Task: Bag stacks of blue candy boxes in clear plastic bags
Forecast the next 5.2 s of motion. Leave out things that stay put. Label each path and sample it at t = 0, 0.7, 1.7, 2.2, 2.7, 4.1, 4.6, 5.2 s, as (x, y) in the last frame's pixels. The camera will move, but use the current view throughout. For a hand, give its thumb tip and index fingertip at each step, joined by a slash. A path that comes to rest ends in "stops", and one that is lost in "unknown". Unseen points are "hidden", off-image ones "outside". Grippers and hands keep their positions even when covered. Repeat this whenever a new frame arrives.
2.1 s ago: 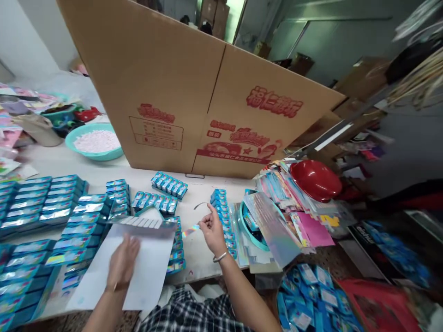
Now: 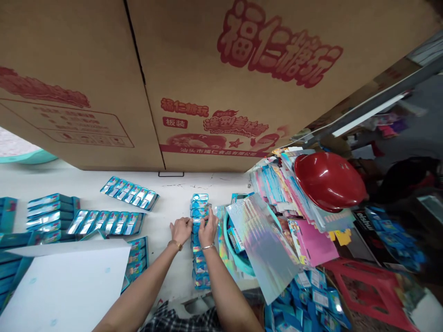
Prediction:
holographic sticker sheet with white backing: (73, 284) (73, 284) (73, 284) (73, 284) (73, 284) (73, 284) (80, 311) (82, 303)
small holographic sticker: (199, 219) (197, 219) (194, 219) (195, 210) (195, 211) hidden hidden hidden
left hand: (193, 218)/(193, 226) (186, 216)/(187, 216) (191, 213)/(189, 212) (188, 208)/(185, 203) (188, 208)/(186, 204) (109, 269)/(127, 264) (88, 285)/(94, 273) (94, 280)/(104, 268)
right hand: (204, 218)/(211, 207) (210, 218)/(212, 209) (199, 218)/(199, 220) (203, 209)/(202, 212) (204, 210)/(202, 212) (129, 246)/(137, 221) (89, 310)/(90, 293) (113, 276)/(109, 277)

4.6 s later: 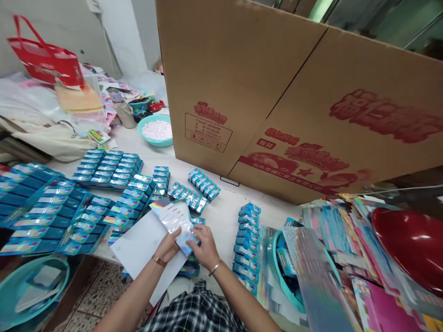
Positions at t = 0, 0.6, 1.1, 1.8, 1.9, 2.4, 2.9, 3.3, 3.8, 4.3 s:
holographic sticker sheet with white backing: (154, 247) (156, 242) (153, 244) (153, 228) stops
small holographic sticker: hidden hidden (211, 221) (248, 234) (253, 237) (253, 233) (252, 231) (251, 231) (250, 231) hidden
left hand: (182, 226)/(183, 221) (185, 225)/(188, 222) (184, 224)/(186, 219) (250, 231)/(247, 237) (251, 235)/(246, 239) (248, 228)/(248, 230) (248, 227)/(247, 230) (248, 227)/(246, 230) (249, 227)/(247, 228) (248, 228)/(250, 236)
right hand: (188, 239)/(188, 229) (196, 229)/(193, 228) (218, 219)/(216, 221) (257, 236)/(257, 231) (258, 239)/(258, 235) (261, 234)/(259, 236) (260, 233)/(257, 234) (259, 234)/(256, 234) (259, 233)/(258, 233) (263, 236)/(264, 230)

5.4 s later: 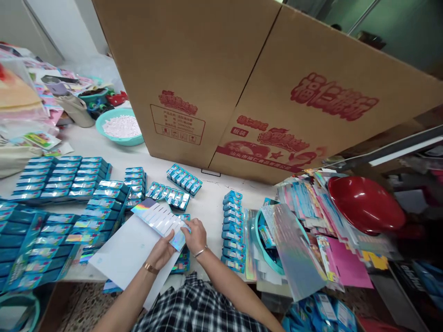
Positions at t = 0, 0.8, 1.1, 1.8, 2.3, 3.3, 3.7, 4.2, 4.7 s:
holographic sticker sheet with white backing: (138, 251) (137, 247) (148, 236) (148, 236) (148, 236) (148, 236) (138, 250) stops
small holographic sticker: hidden (208, 233) (223, 242) (234, 225) (234, 224) hidden hidden hidden hidden
left hand: (176, 230)/(178, 222) (169, 226)/(180, 229) (219, 244)/(218, 247) (232, 221)/(230, 226) (232, 221)/(230, 226) (207, 226)/(206, 239) (184, 225)/(185, 226) (183, 229)/(184, 224) (182, 228)/(183, 223)
right hand: (183, 227)/(182, 221) (213, 232)/(213, 235) (229, 241)/(229, 243) (242, 227)/(240, 227) (241, 226)/(238, 227) (226, 221)/(227, 212) (182, 244)/(180, 234) (190, 230)/(189, 226) (192, 231)/(188, 233)

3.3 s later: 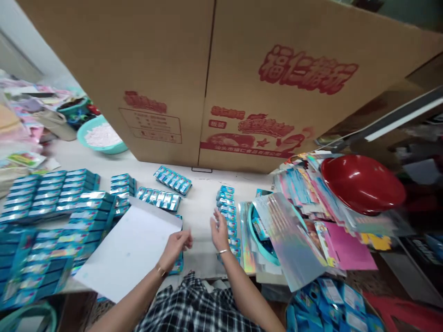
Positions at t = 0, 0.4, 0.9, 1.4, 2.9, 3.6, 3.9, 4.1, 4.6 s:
holographic sticker sheet with white backing: (130, 251) (124, 258) (127, 257) (130, 258) (146, 252) stops
left hand: (190, 227)/(192, 240) (169, 228)/(172, 229) (169, 232)/(171, 227) (168, 231)/(171, 226) (123, 218)/(131, 211) (130, 215)/(135, 209) (129, 215)/(137, 209) (129, 214)/(139, 208) (130, 214)/(141, 207)
right hand: (213, 219)/(215, 209) (166, 248)/(164, 238) (178, 232)/(176, 228) (176, 234)/(173, 235) (137, 217)/(128, 201) (140, 215)/(128, 201) (141, 214)/(131, 200) (141, 214)/(132, 199) (142, 209)/(141, 191)

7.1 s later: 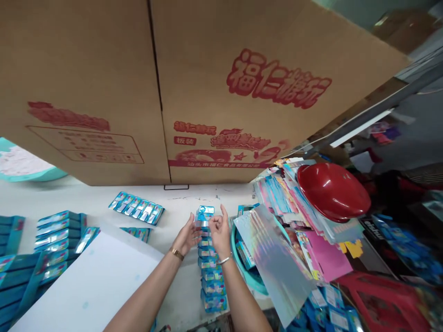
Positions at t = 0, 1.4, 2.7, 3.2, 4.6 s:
small holographic sticker: (204, 223) (202, 208) (203, 221) (202, 215) hidden
left hand: (196, 214)/(201, 224) (200, 204)/(200, 206) (198, 214)/(196, 212) (195, 213)/(191, 210) (200, 237)/(197, 232)
right hand: (212, 220)/(222, 205) (210, 207)/(214, 195) (210, 219)/(210, 223) (211, 215)/(209, 217) (210, 215)/(212, 211)

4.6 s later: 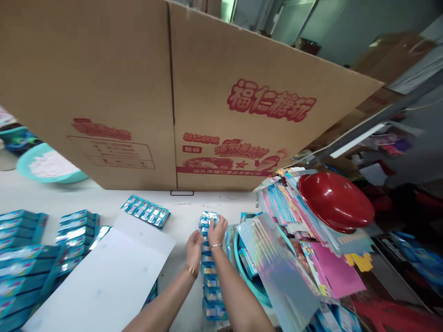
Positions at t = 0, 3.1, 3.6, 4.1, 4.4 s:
blue display tray with white inside: hidden outside outside outside (132, 303)
blue display tray with white inside: hidden (122, 289) (122, 289) (115, 290) (162, 264)

